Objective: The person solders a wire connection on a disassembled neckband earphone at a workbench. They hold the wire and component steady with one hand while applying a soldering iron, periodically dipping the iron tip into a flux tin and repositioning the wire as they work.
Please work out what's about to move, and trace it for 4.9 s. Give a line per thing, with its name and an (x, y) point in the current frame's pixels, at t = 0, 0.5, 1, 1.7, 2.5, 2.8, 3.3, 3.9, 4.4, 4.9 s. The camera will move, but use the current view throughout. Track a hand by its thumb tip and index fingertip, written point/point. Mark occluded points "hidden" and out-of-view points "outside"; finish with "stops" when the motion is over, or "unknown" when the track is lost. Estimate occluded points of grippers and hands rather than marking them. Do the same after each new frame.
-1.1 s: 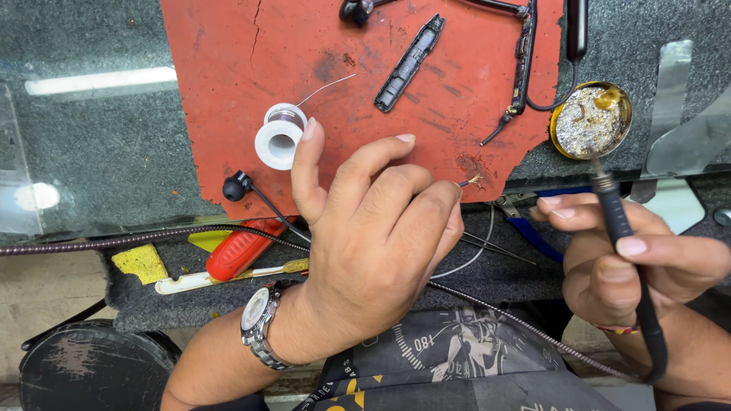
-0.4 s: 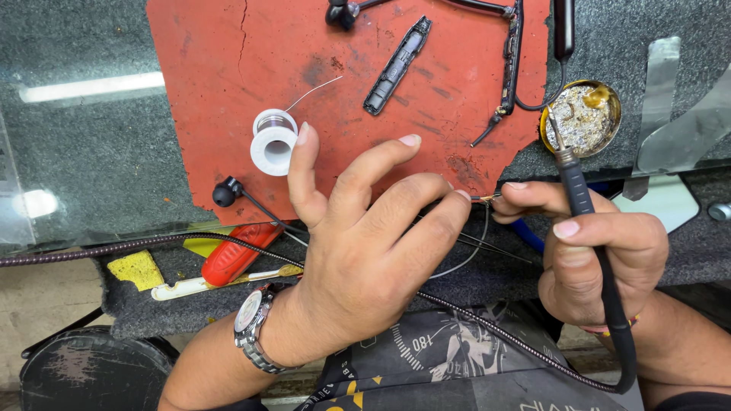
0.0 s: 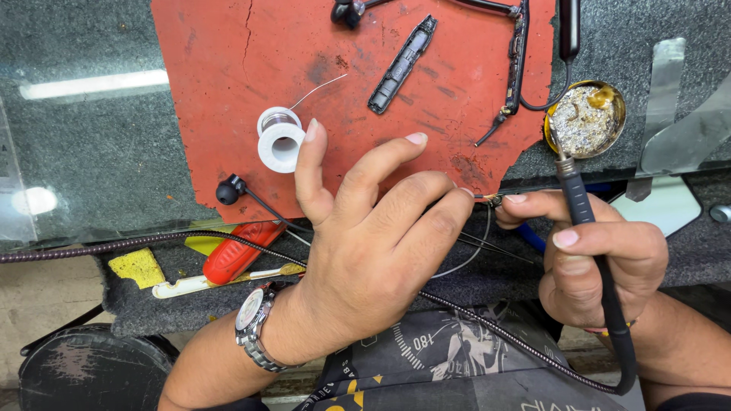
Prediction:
black soldering iron: (583, 215) (578, 220) (572, 213) (572, 220) (587, 238) (568, 245) (609, 206) (594, 220) stops
black earphone wire with stripped end: (479, 200) (480, 201) (482, 204) (479, 204) (473, 205) (471, 203) (480, 212) (480, 222) (481, 225) (484, 228)
white spool of solder wire: (281, 139) (281, 139) (282, 139) (286, 144) (286, 144) (286, 144) (288, 143) (297, 149) (299, 149) (303, 147)
left hand: (453, 221)/(461, 200) (453, 221)/(461, 200) (453, 226)/(463, 212) (455, 222)/(459, 208) (463, 221)/(453, 208) (455, 221)/(453, 207) (460, 229)/(459, 216) (472, 237)/(458, 222) (472, 241)/(461, 228) (468, 242)/(467, 233)
right hand: (571, 251)/(573, 232) (563, 255)/(564, 235) (562, 248)/(561, 228) (562, 256)/(558, 237) (642, 308)/(568, 244) (573, 275)/(574, 246) (526, 234)/(579, 225) (496, 235)/(561, 234) stops

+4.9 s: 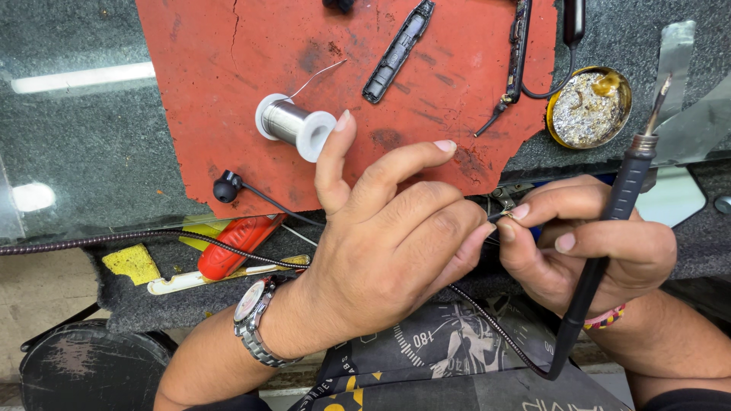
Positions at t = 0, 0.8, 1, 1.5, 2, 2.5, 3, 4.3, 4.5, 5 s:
black soldering iron: (618, 208) (618, 225) (632, 223) (539, 260) (542, 255) (546, 246) (545, 243) (561, 263) (563, 262) (553, 259)
black earphone wire with stripped end: (493, 217) (494, 216) (484, 204) (452, 196) (454, 196) (454, 186) (455, 183) (453, 205) stops
white spool of solder wire: (297, 127) (301, 122) (296, 123) (288, 149) (298, 151) (295, 142) (295, 139) (285, 126) (284, 124) (286, 129)
left hand: (477, 232)/(476, 222) (478, 231)/(476, 220) (467, 216)/(460, 210) (438, 203)/(430, 205) (445, 208)/(440, 205) (444, 201)/(440, 195) (444, 200)/(441, 191) (451, 221)/(437, 208) (448, 219)/(433, 209) (447, 214)/(438, 205)
right hand: (506, 222)/(581, 226) (509, 238)/(569, 247) (590, 274)/(603, 234) (520, 265)/(547, 263) (521, 255)/(555, 258) (527, 246)/(561, 246) (526, 240)/(559, 242) (546, 262)/(585, 267) (551, 263)/(591, 267) (535, 256)/(575, 259)

